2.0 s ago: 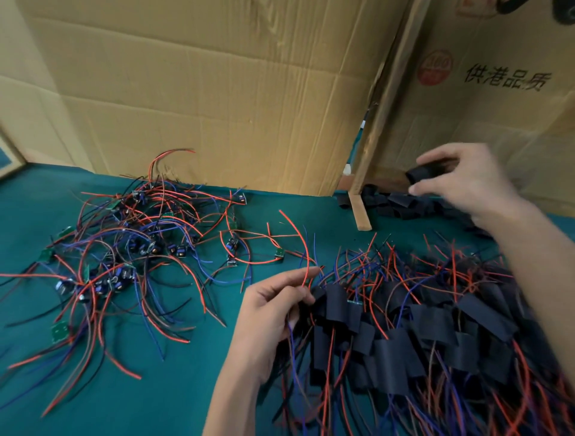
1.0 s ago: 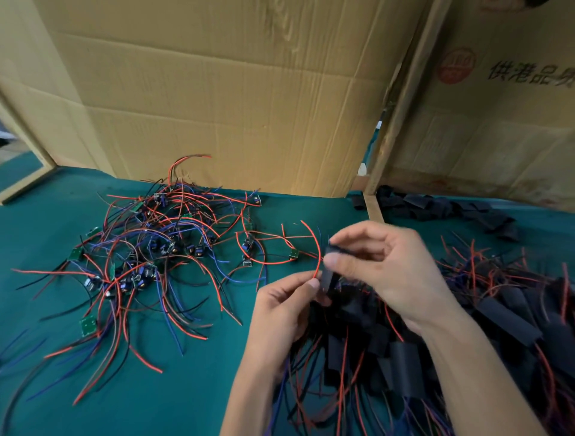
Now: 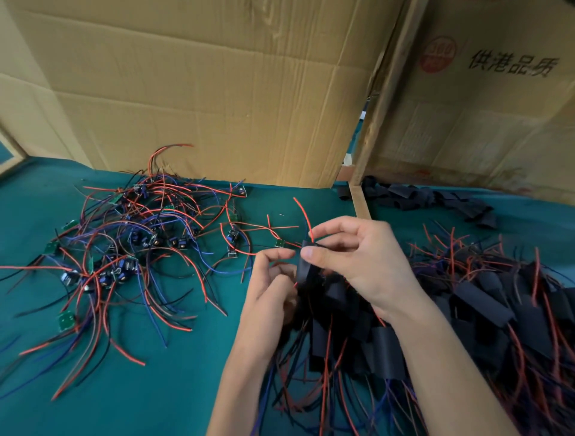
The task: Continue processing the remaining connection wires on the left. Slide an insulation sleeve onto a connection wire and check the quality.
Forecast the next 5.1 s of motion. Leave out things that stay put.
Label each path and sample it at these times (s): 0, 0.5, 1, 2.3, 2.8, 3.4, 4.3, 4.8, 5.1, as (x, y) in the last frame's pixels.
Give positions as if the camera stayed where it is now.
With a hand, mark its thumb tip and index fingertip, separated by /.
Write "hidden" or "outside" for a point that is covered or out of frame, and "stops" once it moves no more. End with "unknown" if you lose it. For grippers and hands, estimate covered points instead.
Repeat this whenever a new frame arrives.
connection wire with small circuit board: (296, 289) (305, 262) (300, 262) hidden hidden hidden hidden hidden hidden
black insulation sleeve: (307, 265) (323, 241) (311, 241) hidden hidden hidden hidden hidden hidden
connection wire with small circuit board: (279, 244) (279, 244) (279, 244) (262, 230) (275, 219) (283, 262) (283, 277) (275, 283) (265, 281)
left hand: (291, 290)/(295, 260) (315, 277)/(296, 259) (299, 272)/(298, 258) (299, 288)/(313, 272) (267, 258)/(278, 252) (279, 256)/(286, 255) (284, 261)/(292, 262) (277, 263)/(288, 254) (273, 259)/(283, 246)
right hand: (302, 254)/(310, 237) (324, 231)/(332, 223) (316, 231)/(319, 223) (269, 238)/(252, 236) (275, 234)/(278, 216) (288, 265)/(281, 256) (407, 208)/(401, 203) (396, 224)/(400, 212) (384, 202)/(382, 186)

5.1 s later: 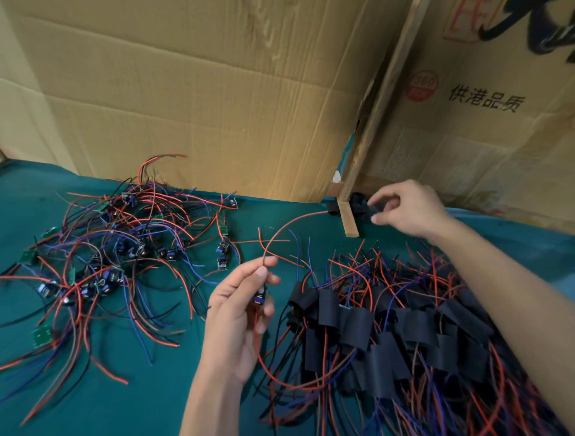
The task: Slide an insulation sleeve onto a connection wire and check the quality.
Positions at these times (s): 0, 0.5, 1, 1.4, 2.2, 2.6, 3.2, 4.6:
connection wire with small circuit board: (259, 296) (268, 300) (276, 298) (290, 293) (361, 247) hidden hidden hidden
black insulation sleeve: (375, 211) (354, 212) (287, 263) (293, 276) (364, 234) hidden hidden hidden
connection wire with small circuit board: (223, 249) (223, 249) (223, 249) (223, 249) (223, 249) (223, 249) (215, 212) (271, 284)
left hand: (267, 273)/(276, 261) (279, 277)/(288, 265) (281, 288)/(291, 271) (293, 299)/(289, 259) (271, 269)/(281, 275) (273, 290)/(281, 285) (274, 291)/(282, 283) (268, 284)/(278, 302)
right hand: (372, 220)/(369, 204) (354, 211)/(370, 208) (278, 269)/(292, 240) (284, 279)/(288, 259) (354, 244)/(344, 234) (265, 243)/(257, 241) (210, 224)/(212, 217) (360, 225)/(359, 217)

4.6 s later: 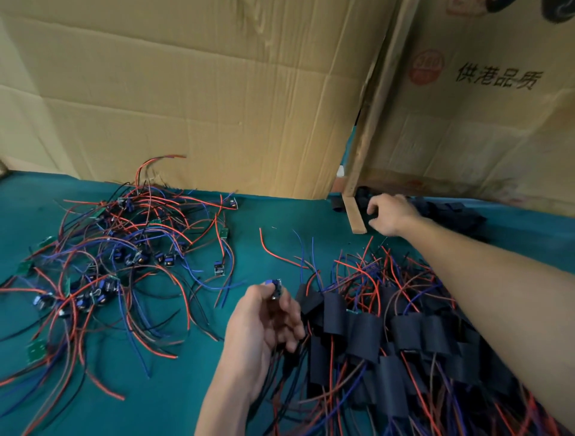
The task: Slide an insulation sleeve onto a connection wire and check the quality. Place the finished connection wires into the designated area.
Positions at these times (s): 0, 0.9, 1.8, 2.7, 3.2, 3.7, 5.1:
connection wire with small circuit board: (275, 289) (288, 290) (289, 296) hidden hidden hidden hidden
connection wire with small circuit board: (224, 233) (224, 233) (224, 233) (224, 233) (219, 236) (244, 188) (283, 282)
left hand: (271, 289)/(283, 309) (295, 294)/(304, 286) (288, 287)/(291, 274) (279, 294)/(286, 287) (278, 296)/(285, 288) (250, 265)/(261, 258) (287, 290)/(285, 283)
right hand: (370, 220)/(369, 211) (288, 279)/(291, 261) (286, 284)/(292, 265) (233, 242)/(214, 240) (218, 247)/(220, 234) (257, 200)/(256, 182) (387, 231)/(393, 216)

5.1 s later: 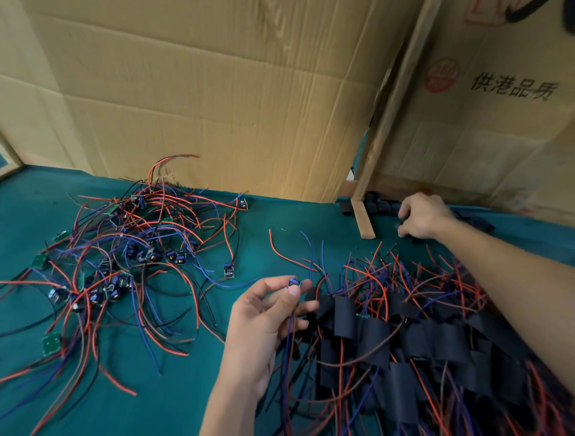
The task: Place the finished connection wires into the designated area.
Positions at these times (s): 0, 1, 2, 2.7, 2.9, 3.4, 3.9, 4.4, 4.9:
connection wire with small circuit board: (228, 271) (228, 271) (228, 271) (245, 235) (283, 218) (284, 300) (291, 306) (291, 305) (283, 306)
black insulation sleeve: hidden hidden hidden hidden hidden hidden (379, 206) (357, 218) (331, 245)
left hand: (298, 292)/(295, 286) (300, 293)/(307, 281) (290, 290)/(292, 282) (292, 297)/(297, 286) (277, 279)/(288, 272) (284, 281)/(301, 279) (290, 288)/(307, 288) (294, 278)/(311, 284) (288, 280)/(303, 288)
right hand: (395, 237)/(401, 222) (324, 243)/(335, 234) (418, 274)/(426, 239) (248, 249)/(241, 237) (285, 235)/(277, 220) (320, 244)/(314, 234) (382, 214)/(380, 199) (345, 240)/(348, 212) (289, 291)/(286, 283)

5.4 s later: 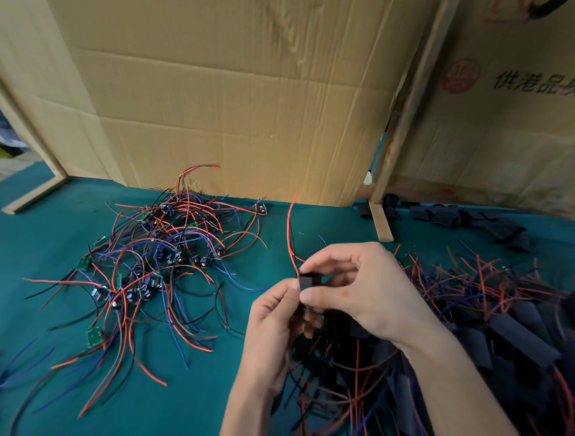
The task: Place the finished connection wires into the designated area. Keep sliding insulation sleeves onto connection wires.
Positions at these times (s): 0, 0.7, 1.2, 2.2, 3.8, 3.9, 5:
connection wire with small circuit board: (301, 307) (328, 322) (334, 321) (316, 294) hidden hidden hidden
black insulation sleeve: (310, 282) (392, 223) (381, 232) (326, 275) hidden hidden hidden
connection wire with small circuit board: hidden hidden hidden hidden (211, 256) (211, 256) (227, 219)
left hand: (304, 283)/(316, 298) (333, 312)/(349, 302) (335, 316)/(354, 313) (316, 308)/(333, 301) (308, 295)/(314, 285) (312, 299)/(317, 288) unknown
right hand: (299, 298)/(303, 274) (398, 214)/(405, 216) (385, 223)/(390, 223) (315, 274)/(323, 247) unknown

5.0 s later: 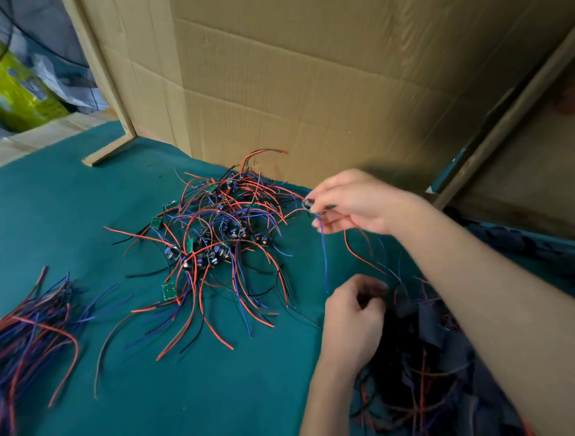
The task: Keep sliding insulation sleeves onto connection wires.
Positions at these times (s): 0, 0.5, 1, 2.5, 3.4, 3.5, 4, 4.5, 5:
connection wire with small circuit board: (309, 204) (365, 274) (368, 289) (371, 295) (409, 309) (411, 310) (407, 315) (404, 308) (381, 305)
black insulation sleeve: hidden hidden (488, 232) (380, 278) (493, 237) (494, 238) (501, 264) (458, 289) (381, 294)
right hand: (315, 214)/(308, 206) (366, 286)/(349, 273) (498, 242)/(492, 231) (365, 296)/(373, 270) (505, 226)/(523, 228) (506, 227)/(524, 229) (517, 262)/(509, 250) (456, 289)/(470, 259) (374, 292)/(381, 266)

